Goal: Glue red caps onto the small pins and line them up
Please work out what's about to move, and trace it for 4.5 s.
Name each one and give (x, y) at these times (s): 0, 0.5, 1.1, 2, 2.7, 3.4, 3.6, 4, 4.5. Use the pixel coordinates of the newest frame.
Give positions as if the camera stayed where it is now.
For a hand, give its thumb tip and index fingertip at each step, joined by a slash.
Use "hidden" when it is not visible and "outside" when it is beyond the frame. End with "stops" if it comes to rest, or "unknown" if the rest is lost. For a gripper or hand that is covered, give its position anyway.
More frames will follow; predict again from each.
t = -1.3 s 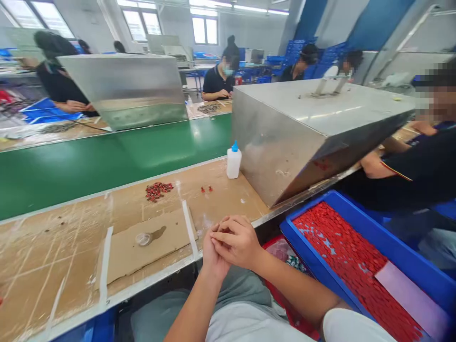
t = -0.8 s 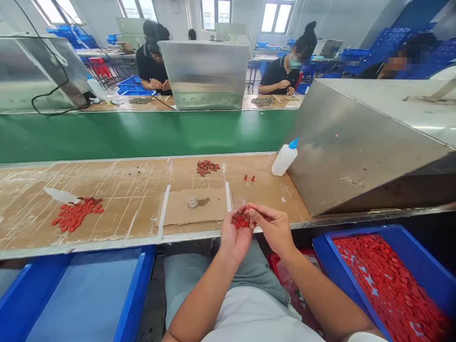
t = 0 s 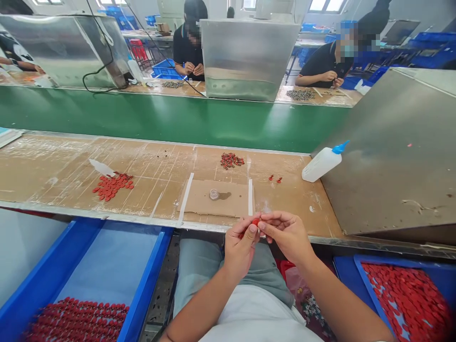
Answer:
red round cap: (256, 221) (219, 212) (198, 203) (188, 194) (192, 193) (191, 194) (191, 195) (196, 195) (211, 202)
small red and metal pin: hidden hidden hidden (236, 177) (216, 187) (213, 189) (214, 189) (222, 181) (220, 196)
left hand: (255, 225)/(258, 215) (218, 214)/(219, 209) (198, 205)/(195, 200) (187, 197)/(186, 193) (192, 197)/(191, 192) (191, 196)/(190, 192) (191, 197)/(191, 192) (195, 197)/(195, 193) (209, 203)/(212, 199)
right hand: (260, 226)/(260, 218) (231, 195)/(233, 190) (223, 167)/(225, 167) (231, 179)/(230, 176) (215, 190)/(212, 185) (214, 191)/(209, 187) (214, 192)/(210, 188) (222, 182)/(223, 178) (219, 201)/(222, 193)

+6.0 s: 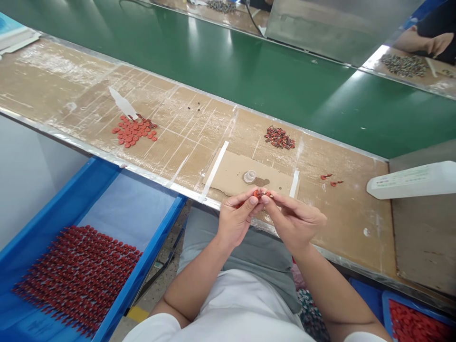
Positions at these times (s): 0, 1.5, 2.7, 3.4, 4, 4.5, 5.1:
red round cap: (257, 195) (267, 206) (281, 212) (284, 210) (290, 207) (333, 199) (346, 194)
small red and metal pin: (266, 194) (276, 199) (288, 206) (296, 206) (300, 204) (342, 199) (352, 193)
left hand: (257, 197)/(256, 190) (271, 210)/(263, 203) (281, 217)/(273, 211) (284, 212)/(279, 206) (288, 210)/(288, 205) (273, 200)/(282, 202) (272, 196)/(289, 192)
right hand: (265, 202)/(273, 193) (272, 205)/(277, 193) (282, 214)/(285, 201) (292, 211)/(299, 202) (296, 211)/(306, 200) (339, 203)/(346, 197) (349, 198)/(358, 194)

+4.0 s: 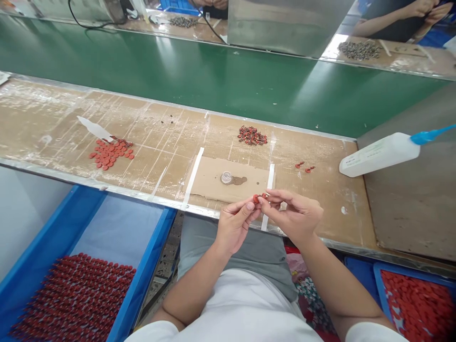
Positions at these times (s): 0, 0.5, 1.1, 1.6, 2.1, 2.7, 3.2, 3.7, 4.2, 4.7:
red round cap: (256, 199) (301, 185) (313, 178) stops
small red and metal pin: (264, 196) (308, 183) (318, 176) stops
red round cap: hidden hidden (247, 202) (250, 204) (251, 206) (245, 203) (229, 205) (224, 203) (218, 203) (220, 202)
small red and metal pin: hidden hidden hidden hidden hidden hidden (245, 139) (251, 149) (257, 156) (248, 164)
left hand: (253, 203)/(254, 198) (243, 196)/(252, 196) (242, 193)/(257, 186) (243, 196)/(259, 190) (248, 203)/(258, 194) (242, 203)/(246, 195) (227, 207)/(228, 200) (221, 206)/(223, 199) (216, 206)/(217, 199) (218, 206)/(218, 198)
right hand: (262, 202)/(267, 191) (305, 188)/(311, 181) (319, 182)/(327, 176) (253, 211)/(248, 203) (252, 211)/(254, 200) (257, 191)/(258, 183) (247, 142)/(243, 140) (245, 153)/(245, 153) (247, 158)/(248, 155) (240, 163)/(243, 159)

